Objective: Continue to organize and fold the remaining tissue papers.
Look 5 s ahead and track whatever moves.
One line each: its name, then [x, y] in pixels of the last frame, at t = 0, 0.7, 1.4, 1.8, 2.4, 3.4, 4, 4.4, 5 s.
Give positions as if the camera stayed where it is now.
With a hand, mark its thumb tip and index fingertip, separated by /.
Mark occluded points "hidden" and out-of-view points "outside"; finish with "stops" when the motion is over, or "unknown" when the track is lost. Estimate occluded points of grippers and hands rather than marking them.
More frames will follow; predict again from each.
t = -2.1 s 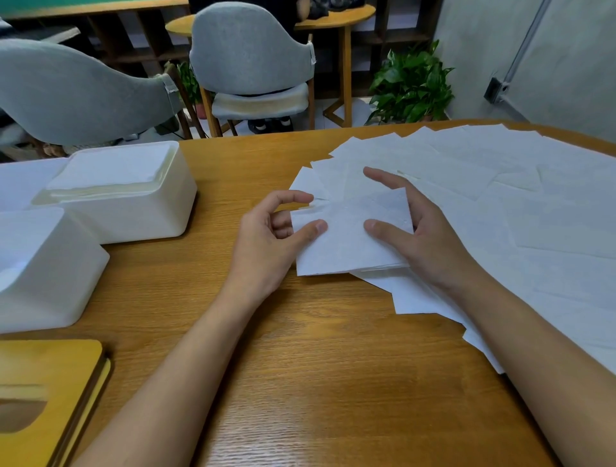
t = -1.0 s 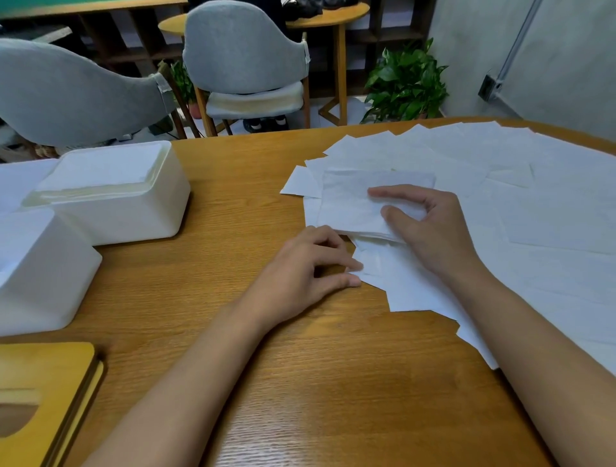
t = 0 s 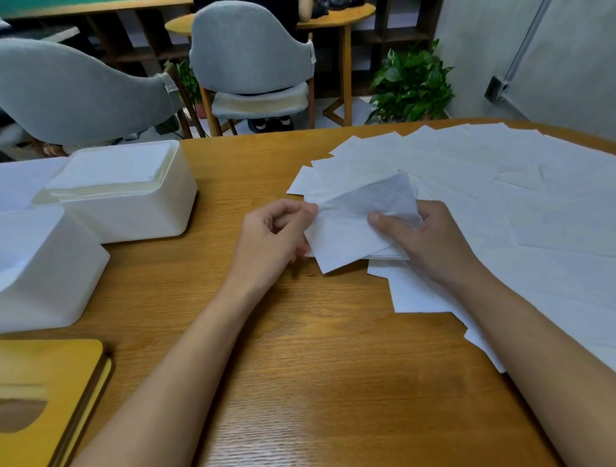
stack of folded white tissues: [377, 248] [360, 238] [357, 223] [374, 211] [376, 213] [360, 228] [365, 220] [360, 218] [375, 206]
white tissue sheet: [424, 291] [424, 291] [424, 291] [424, 291] [426, 282] [360, 226] hidden hidden hidden
left hand: [310, 212]/[313, 216] [320, 223]/[327, 225] [323, 214]/[308, 186] [365, 255]/[356, 224] [386, 280]/[384, 280] [321, 218]/[322, 216] [326, 211]/[308, 185] [332, 223]/[312, 185] [366, 268]/[364, 268]
right hand: [371, 215]/[369, 220] [367, 221]/[362, 183] [372, 214]/[398, 147] [390, 212]/[371, 201] [390, 214]/[371, 206] [378, 214]/[370, 198] [377, 211]/[403, 146] [381, 222]/[364, 207] [390, 212]/[375, 193]

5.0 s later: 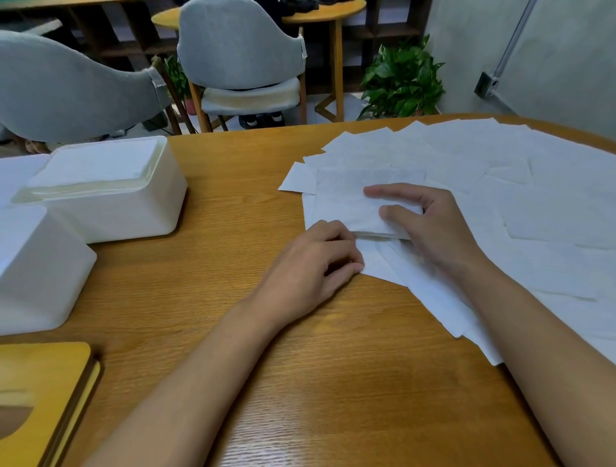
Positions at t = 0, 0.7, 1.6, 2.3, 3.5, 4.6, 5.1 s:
stack of folded white tissues: [368, 202] [363, 205] [392, 208] [338, 252] [349, 220] [351, 225] [370, 199]
white tissue sheet: [385, 262] [378, 257] [346, 218] [338, 247] hidden hidden hidden
left hand: [360, 264]/[358, 264] [345, 242]/[347, 242] [324, 215]/[311, 182] [334, 223]/[325, 187] [319, 199]/[319, 192] [327, 210]/[310, 185] [368, 262]/[370, 250]
right hand: [384, 208]/[368, 189] [376, 202]/[361, 193] [371, 203]/[367, 205] [347, 231]/[349, 166] [366, 214]/[378, 145] [371, 202]/[377, 150] [388, 206]/[370, 193]

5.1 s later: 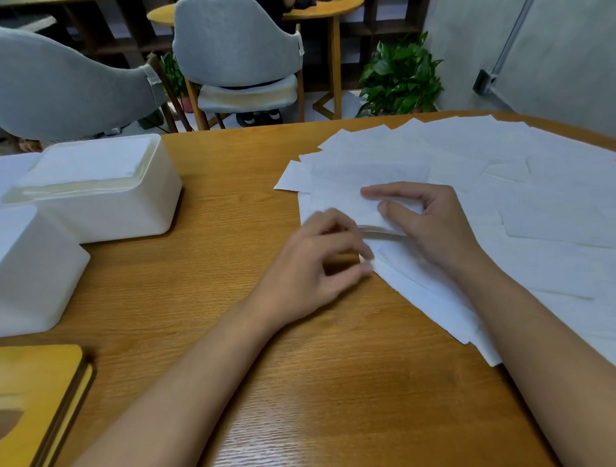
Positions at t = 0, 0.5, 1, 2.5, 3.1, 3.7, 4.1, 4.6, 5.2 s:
stack of folded white tissues: [366, 197] [362, 199] [364, 199] [342, 230] [345, 210] [370, 194] [364, 201] [358, 203] [344, 217]
white tissue sheet: [428, 295] [427, 296] [409, 300] [338, 225] hidden hidden hidden hidden hidden
white tissue sheet: hidden hidden hidden [374, 261] [374, 261] [389, 255] [383, 263] [359, 247] [342, 213]
left hand: [364, 261]/[366, 249] [377, 277]/[380, 270] [360, 276]/[358, 277] [310, 218]/[307, 212] [315, 209]/[295, 172] [368, 266]/[366, 259] [351, 274]/[347, 275] [302, 221]/[307, 226] [299, 194]/[297, 201]
right hand: [384, 204]/[366, 191] [381, 207]/[361, 194] [383, 208]/[363, 195] [359, 211]/[348, 172] [365, 210]/[362, 159] [389, 202]/[370, 185] [383, 210]/[364, 192] [381, 182]/[356, 201] [365, 211]/[355, 202]

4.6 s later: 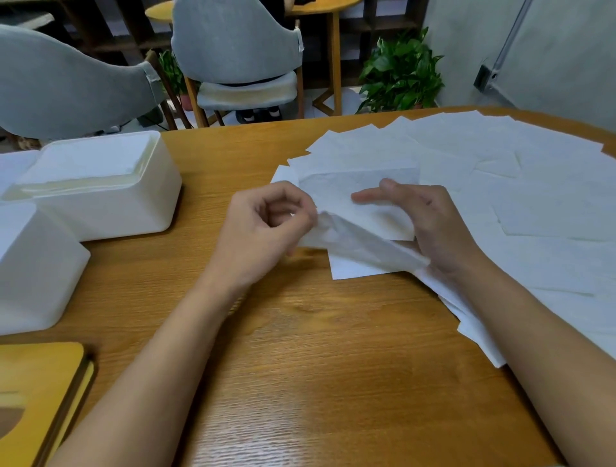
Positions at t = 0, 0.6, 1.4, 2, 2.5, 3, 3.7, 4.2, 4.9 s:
stack of folded white tissues: [360, 199] [345, 213] [343, 216] [362, 197] [355, 189] [344, 214] [348, 203] [372, 187] [374, 188]
white tissue sheet: [361, 243] [343, 209] hidden hidden hidden hidden hidden hidden hidden
white tissue sheet: [356, 268] [356, 268] [356, 268] [366, 253] [340, 236] [333, 213] hidden hidden hidden
left hand: [303, 218]/[309, 222] [300, 190]/[298, 198] [287, 185]/[296, 178] [352, 263]/[354, 261] [301, 204]/[305, 212] [305, 200]/[306, 191] [308, 190]/[291, 168] [313, 213]/[303, 183] [320, 238]/[316, 236]
right hand: [383, 178]/[358, 197] [366, 207]/[357, 198] [363, 214]/[344, 190] [380, 203]/[361, 187] [386, 175]/[355, 194] [363, 207]/[355, 174] [367, 200]/[387, 133] [384, 197]/[371, 173] [384, 197]/[371, 172]

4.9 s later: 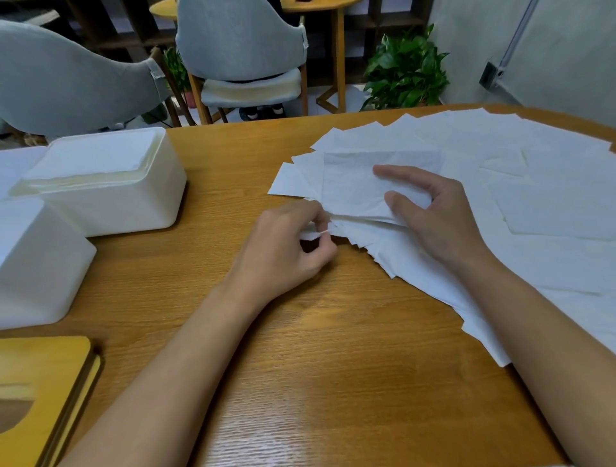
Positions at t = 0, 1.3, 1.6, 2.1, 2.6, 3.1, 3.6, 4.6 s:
stack of folded white tissues: [379, 186] [346, 216] [343, 213] [351, 205] [371, 192] [378, 189] [374, 193] [364, 219]
white tissue sheet: [318, 227] [338, 210] [341, 210] hidden hidden hidden hidden hidden
white tissue sheet: hidden hidden hidden hidden [415, 264] [422, 265] [416, 264] [351, 212]
left hand: [325, 235]/[321, 233] [314, 196]/[301, 175] [316, 195]/[298, 172] [326, 197]/[305, 168] [340, 217]/[317, 170] [381, 262]/[387, 256] [349, 241]/[352, 244] [310, 199]/[309, 195]
right hand: [389, 195]/[376, 169] [357, 209]/[347, 173] [368, 196]/[370, 145] [378, 184]/[396, 127] [387, 198]/[372, 176] [393, 193]/[377, 172] [387, 196]/[372, 177] [389, 197]/[361, 188]

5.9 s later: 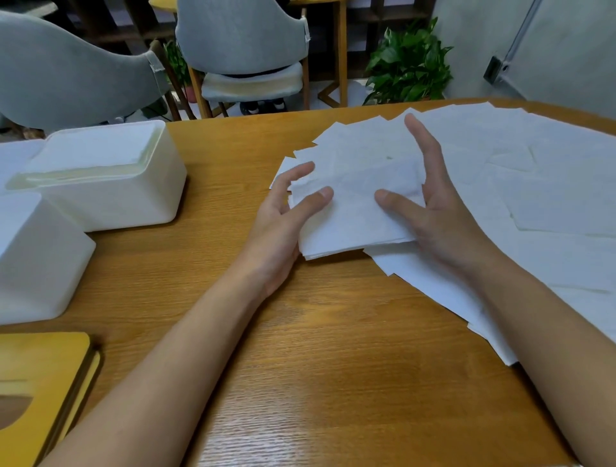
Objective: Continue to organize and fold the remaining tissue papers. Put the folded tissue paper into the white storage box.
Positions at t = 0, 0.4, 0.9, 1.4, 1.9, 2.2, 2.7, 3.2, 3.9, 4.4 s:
stack of folded white tissues: [358, 210] [346, 219] [313, 217] [142, 227] outside outside outside outside stops
left hand: [331, 194]/[319, 168] [335, 206]/[311, 156] [296, 206]/[276, 158] [88, 225]/[73, 139] outside outside outside outside [136, 239]/[140, 135] [351, 233]/[343, 182]
right hand: [377, 192]/[403, 119] [363, 209]/[393, 130] [339, 206]/[359, 124] [205, 221]/[183, 175] outside outside outside outside [162, 251]/[174, 145] [362, 238]/[378, 180]

